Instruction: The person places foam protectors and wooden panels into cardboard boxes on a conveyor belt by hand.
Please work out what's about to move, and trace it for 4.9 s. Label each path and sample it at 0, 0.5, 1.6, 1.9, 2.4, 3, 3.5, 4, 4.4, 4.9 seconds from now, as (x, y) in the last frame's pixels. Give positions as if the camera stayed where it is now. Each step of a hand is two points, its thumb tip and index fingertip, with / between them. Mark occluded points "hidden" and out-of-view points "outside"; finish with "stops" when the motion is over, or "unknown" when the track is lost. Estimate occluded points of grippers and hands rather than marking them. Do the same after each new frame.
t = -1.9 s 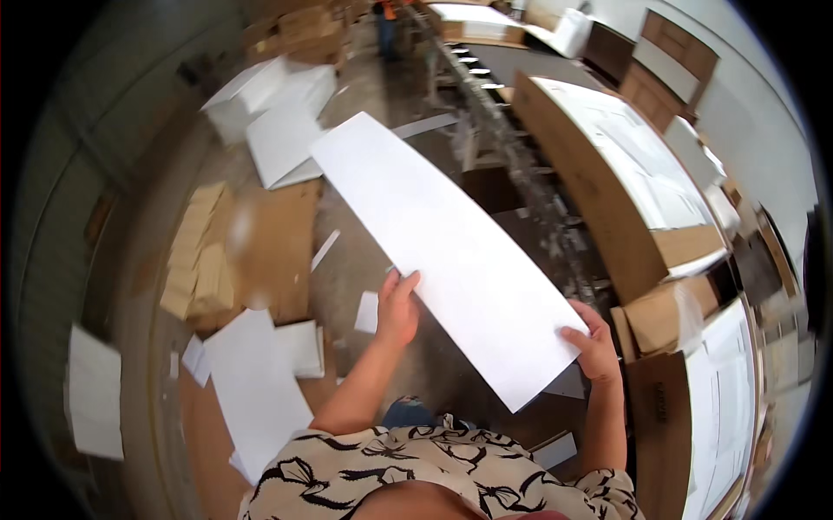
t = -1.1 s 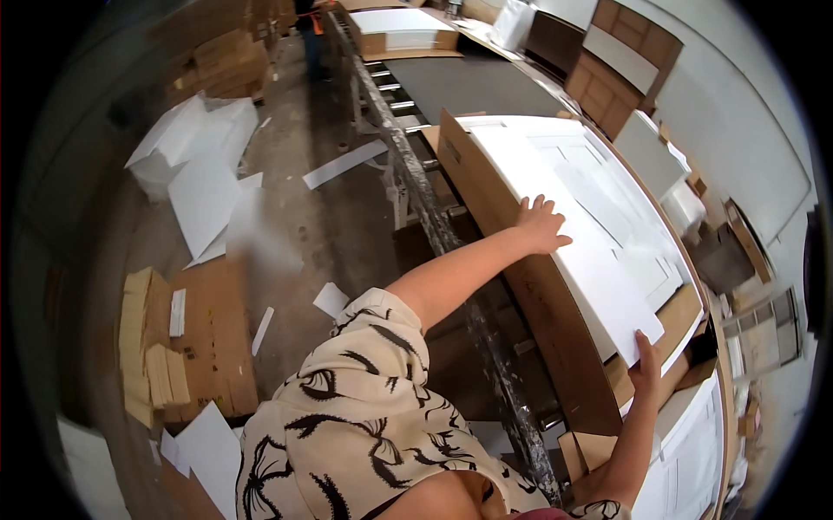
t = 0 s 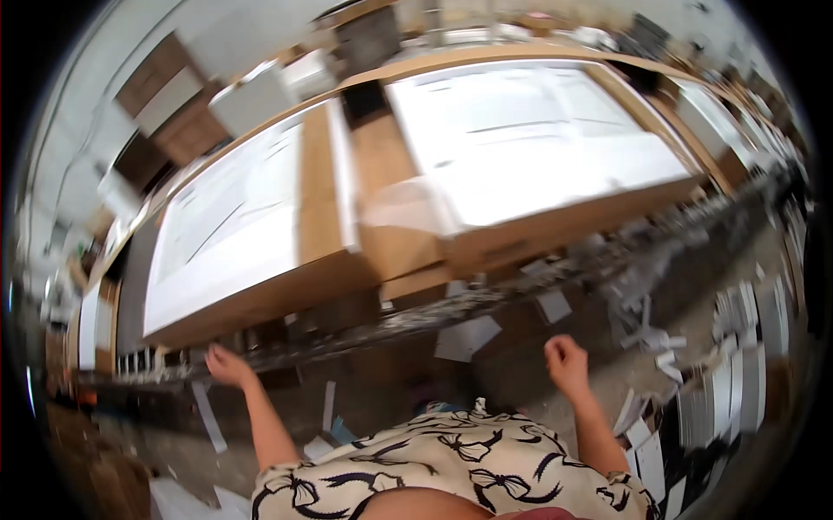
long white drilled panel: hidden hidden hidden hidden (728, 382) (728, 382) (728, 382) (723, 361) (733, 357) (740, 354)
long white drilled panel: hidden hidden hidden hidden (739, 390) (739, 390) (739, 390) (739, 390) (728, 355) hidden
left hand: (216, 347)/(215, 347) (538, 370)/(527, 367) (700, 279)/(694, 274) (683, 274)/(678, 273) (728, 241)/(724, 238) (748, 318)/(745, 318) (728, 362)/(729, 369) (727, 338)/(732, 346) (728, 339)/(723, 336) (733, 329)/(725, 326)
right hand: (549, 348)/(551, 346) (630, 414)/(632, 411) (724, 373)/(722, 375) (742, 335)/(740, 337) (746, 338)/(744, 342) (725, 347)/(721, 349) (712, 350)/(713, 360) (709, 342)/(703, 340) (719, 348)/(715, 341) (726, 337)/(721, 338)

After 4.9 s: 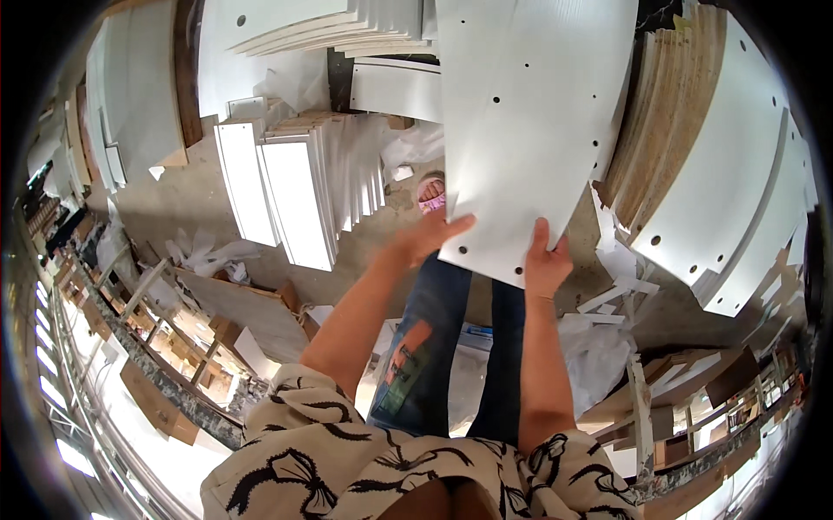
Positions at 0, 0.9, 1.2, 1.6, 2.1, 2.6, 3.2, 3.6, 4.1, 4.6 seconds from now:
long white drilled panel: (523, 130) (557, 401) outside outside outside outside (539, 512) (491, 505) (479, 511) (461, 495)
left hand: (465, 210)/(475, 214) (524, 277)/(570, 258) unknown
right hand: (539, 224)/(548, 223) outside/(562, 511) outside outside outside/(339, 516) outside outside (377, 517)/(369, 518) outside outside/(380, 518)

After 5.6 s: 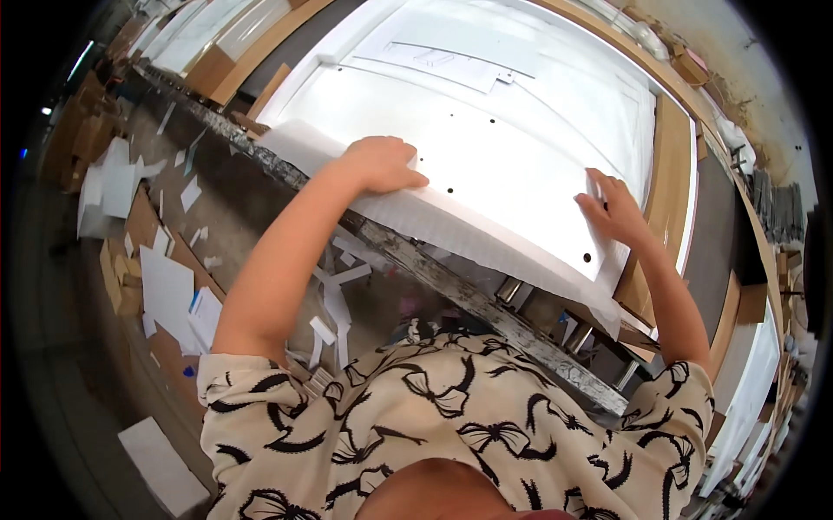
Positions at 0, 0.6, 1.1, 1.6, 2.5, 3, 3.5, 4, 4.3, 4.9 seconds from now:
long white drilled panel: (462, 153) (436, 144) stops
pair of short white drilled panels: (296, 432) (296, 432) (296, 432) (296, 432) (305, 437) (286, 396) (284, 378) (210, 183) (341, 56) (306, 95)
left hand: (421, 181)/(408, 156) (575, 262)/(581, 263) (567, 227)/(569, 207) (388, 407)/(390, 407) (326, 435)/(333, 434) (306, 394)/(312, 395) (289, 403)/(292, 383) (187, 204)/(207, 182) (308, 55)/(324, 55) (297, 107)/(294, 91)
right hand: (584, 194)/(595, 175) (618, 258)/(617, 256) (599, 211)/(594, 200) (371, 137)/(372, 122) (298, 372)/(282, 367) (289, 356)/(292, 358) (289, 364)/(289, 350) (389, 124)/(380, 122) (467, 44)/(455, 51) (394, 86)/(408, 113)

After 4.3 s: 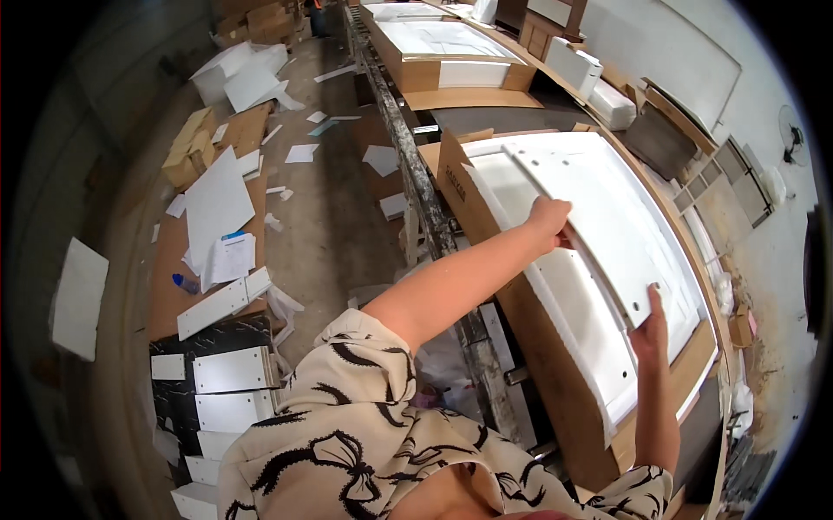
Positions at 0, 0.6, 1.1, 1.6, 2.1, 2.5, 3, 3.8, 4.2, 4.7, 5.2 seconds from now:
pair of short white drilled panels: (588, 227) (521, 206) hidden hidden hidden hidden hidden hidden (527, 188) (527, 188) hidden
pair of small white grooved panels: outside outside outside outside outside outside outside (304, 491) (661, 265) (589, 287) hidden
left hand: (569, 202)/(571, 208) (552, 243)/(555, 227) (341, 487)/(338, 488) outside outside outside outside (338, 514)/(331, 504) (328, 483)/(327, 478) (343, 414)/(340, 410) (343, 417)/(341, 415)
right hand: (651, 285)/(637, 279) (579, 262)/(571, 288) (568, 239)/(577, 250) (488, 220)/(499, 217) outside/(339, 513) outside outside/(364, 515) (315, 484)/(326, 476) (702, 270)/(677, 267) (607, 278)/(605, 285) (622, 267)/(618, 265)

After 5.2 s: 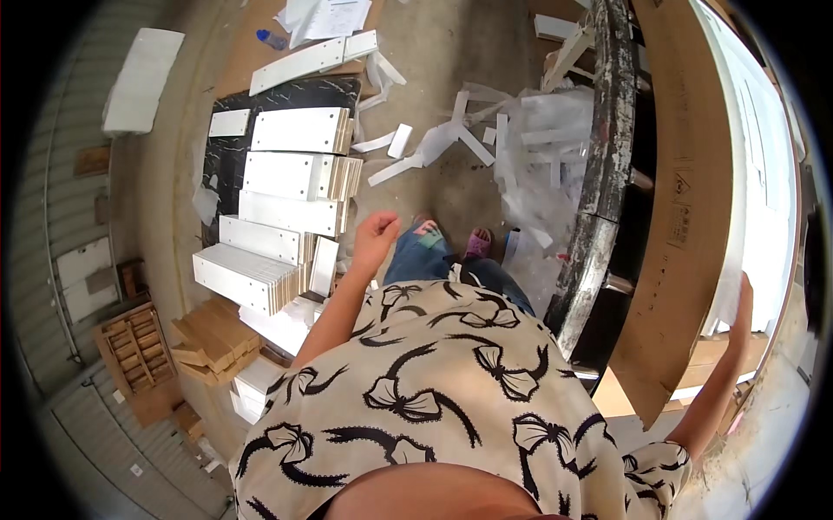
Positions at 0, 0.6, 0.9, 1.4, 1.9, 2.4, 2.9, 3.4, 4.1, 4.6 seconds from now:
long white foam strip: hidden hidden hidden hidden hidden hidden hidden hidden (454, 103) outside
short white foam strip: hidden hidden hidden hidden hidden hidden (498, 341) (494, 333) (502, 158) (785, 250)
left hand: (398, 222)/(397, 218) (462, 170)/(462, 169) (523, 176)/(527, 176) (524, 172)/(522, 162) (529, 147)/(531, 135) (513, 156)/(521, 156) (533, 122)/(532, 120) (541, 155)/(545, 151) (437, 127)/(444, 122) outside
right hand: (739, 275)/(737, 268) (515, 235)/(519, 234) (557, 257)/(557, 260) (537, 261)/(541, 257) (527, 335)/(529, 341) (508, 334)/(509, 331) (495, 344)/(497, 349) (491, 336)/(492, 340) (500, 175)/(507, 173) (798, 243)/(796, 239)

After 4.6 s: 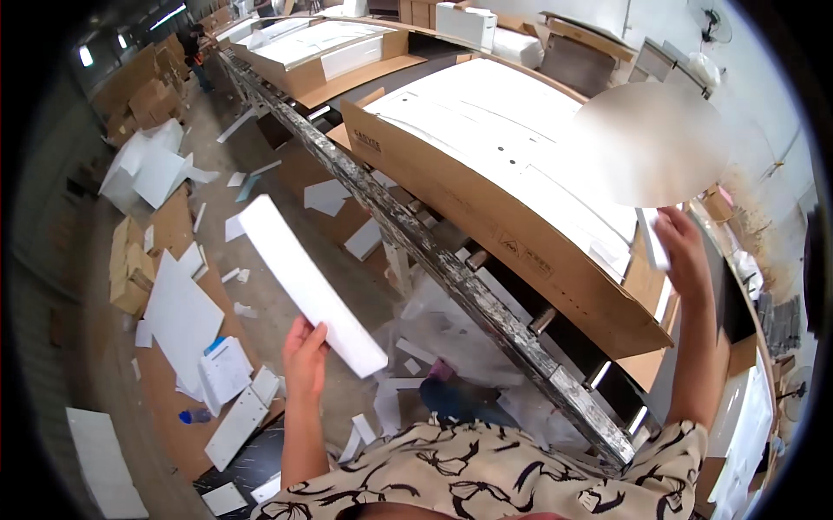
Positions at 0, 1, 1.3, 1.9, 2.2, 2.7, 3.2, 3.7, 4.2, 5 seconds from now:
long white foam strip: (310, 289) (395, 82) (413, 77) (572, 178) (553, 184) (545, 180) (556, 168) hidden hidden hidden
short white foam strip: (653, 237) (504, 176) (501, 177) hidden hidden hidden hidden hidden hidden hidden
left hand: (320, 326)/(318, 307) (393, 106)/(395, 97) (405, 81)/(409, 78) (497, 170)/(496, 162) (492, 172)/(501, 161) unknown
right hand: (657, 221)/(650, 206) (497, 178)/(503, 182) (510, 175)/(511, 163) (597, 188)/(590, 181) (571, 192)/(564, 185) (565, 195)/(566, 180) (560, 191)/(572, 184) (514, 487)/(522, 490) outside outside

